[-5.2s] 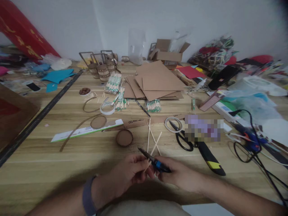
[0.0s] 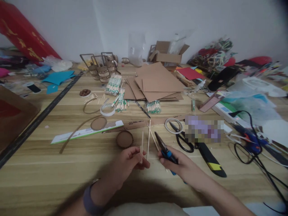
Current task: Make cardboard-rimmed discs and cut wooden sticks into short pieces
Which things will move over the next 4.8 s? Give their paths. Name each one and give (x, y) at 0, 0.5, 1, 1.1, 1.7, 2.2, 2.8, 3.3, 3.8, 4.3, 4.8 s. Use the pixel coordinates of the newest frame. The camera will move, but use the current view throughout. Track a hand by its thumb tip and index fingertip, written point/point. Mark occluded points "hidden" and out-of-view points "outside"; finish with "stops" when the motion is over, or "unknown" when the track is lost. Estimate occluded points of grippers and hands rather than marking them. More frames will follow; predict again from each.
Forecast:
blue-handled pliers: (168, 154) (162, 169) (159, 169) (159, 169) (158, 171) (158, 173) (158, 171) (164, 159) (153, 156) (163, 154) (147, 159)
wooden stick: (142, 147) (150, 160) (151, 161) (151, 161) (151, 163) (152, 163) (151, 162) (141, 150) (139, 153) hidden hidden
left hand: (146, 153)/(146, 156) (150, 171)/(153, 174) (152, 173)/(153, 175) (152, 172)/(153, 175) (152, 172)/(154, 179) (153, 174)/(155, 178) (153, 169)/(156, 180) (140, 156)/(142, 165) (137, 162)/(144, 164) (136, 150)/(136, 160) (148, 161)/(147, 170)
right hand: (158, 160)/(158, 158) (164, 184)/(155, 178) (162, 186)/(152, 179) (163, 186)/(153, 179) (165, 186)/(155, 183) (156, 182)/(155, 184) (162, 185)/(157, 180) (156, 162)/(156, 161) (156, 160)/(152, 158) (152, 156)/(155, 160) (150, 164)/(145, 158)

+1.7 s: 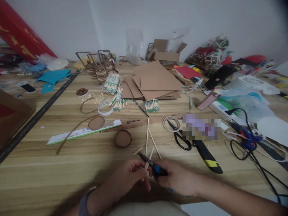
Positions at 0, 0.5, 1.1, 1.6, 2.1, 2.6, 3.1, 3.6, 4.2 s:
blue-handled pliers: (156, 169) (156, 171) (156, 169) (162, 157) (152, 154) (161, 152) (145, 157) (151, 155) (149, 158)
wooden stick: (149, 161) (150, 162) (150, 160) (140, 148) (137, 152) hidden hidden hidden hidden
bunch of short wooden stick pieces: hidden hidden hidden hidden hidden (132, 148) (136, 151) (141, 155) hidden
left hand: (150, 171)/(153, 177) (151, 172)/(153, 176) (151, 168)/(154, 178) (138, 154)/(140, 164) (135, 161)/(142, 163) (134, 149)/(134, 158) (146, 159)/(145, 169) (147, 155)/(145, 163) (145, 155)/(146, 160)
right hand: (163, 184)/(153, 181) (154, 180)/(153, 182) (160, 182)/(155, 178) (155, 160)/(154, 160) (154, 158)/(151, 157) (150, 154)/(154, 158) (148, 163)/(143, 157) (145, 160)/(145, 150) (142, 167)/(143, 153)

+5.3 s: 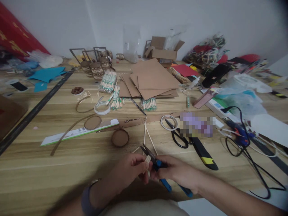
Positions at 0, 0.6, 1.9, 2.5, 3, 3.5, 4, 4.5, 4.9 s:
blue-handled pliers: hidden (159, 164) (159, 163) (172, 155) (164, 154) (134, 151) (139, 143) (145, 148) (142, 153)
bunch of short wooden stick pieces: (148, 160) (148, 159) (149, 157) (162, 147) (134, 139) (111, 140) (128, 144) (131, 143) (135, 142)
left hand: (152, 165)/(149, 174) (150, 162)/(146, 174) (150, 158)/(147, 169) (161, 150)/(160, 155) (134, 140)/(132, 149) (114, 140)/(111, 151) (134, 143)/(134, 148) (136, 143)/(135, 151) (141, 143)/(142, 149)

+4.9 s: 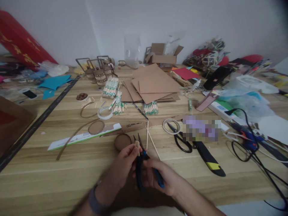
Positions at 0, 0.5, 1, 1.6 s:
blue-handled pliers: (144, 158) (148, 142) (148, 151) (160, 137)
bunch of short wooden stick pieces: (137, 146) (121, 140) (121, 144) (144, 147)
left hand: (143, 147)/(145, 154) (124, 139)/(126, 143) (124, 140)/(128, 144) (142, 148)/(143, 154)
right hand: (143, 163)/(139, 161) (153, 141)/(144, 139) (148, 143)/(147, 146) (156, 142)/(156, 141)

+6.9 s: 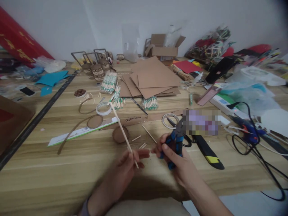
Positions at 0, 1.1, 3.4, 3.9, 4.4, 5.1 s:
blue-handled pliers: (176, 139) (159, 144) hidden (155, 154) (165, 161) (156, 163)
long wooden stick: (124, 135) (148, 130) (130, 131) (131, 130) (138, 135) (149, 141)
left hand: (135, 159)/(138, 172) (148, 155)/(150, 166) (136, 141)/(138, 148) (139, 140)/(140, 146) (138, 149)/(141, 156) (148, 160)/(153, 173)
right hand: (162, 145)/(159, 145) (147, 149)/(151, 146) unknown

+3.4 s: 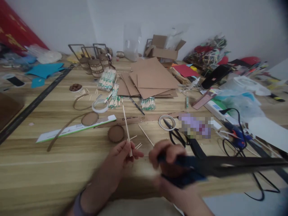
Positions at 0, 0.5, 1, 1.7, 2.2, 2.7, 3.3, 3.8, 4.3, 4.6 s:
blue-handled pliers: hidden (151, 155) (160, 162) (152, 164) (152, 164) (151, 165) (151, 164) (151, 164) (151, 165) (152, 162)
long wooden stick: (127, 130) (129, 130) (135, 135) (146, 142) (147, 142) (148, 141) (148, 144) (147, 144) (147, 145) (141, 133)
left hand: (133, 140)/(134, 148) (136, 140)/(137, 146) (135, 149)/(137, 156) (144, 161)/(148, 173) (146, 160)/(149, 172) (144, 162)/(148, 174) (142, 159)/(144, 170) (141, 157)/(145, 169) (141, 159)/(142, 171) (132, 150)/(134, 160)

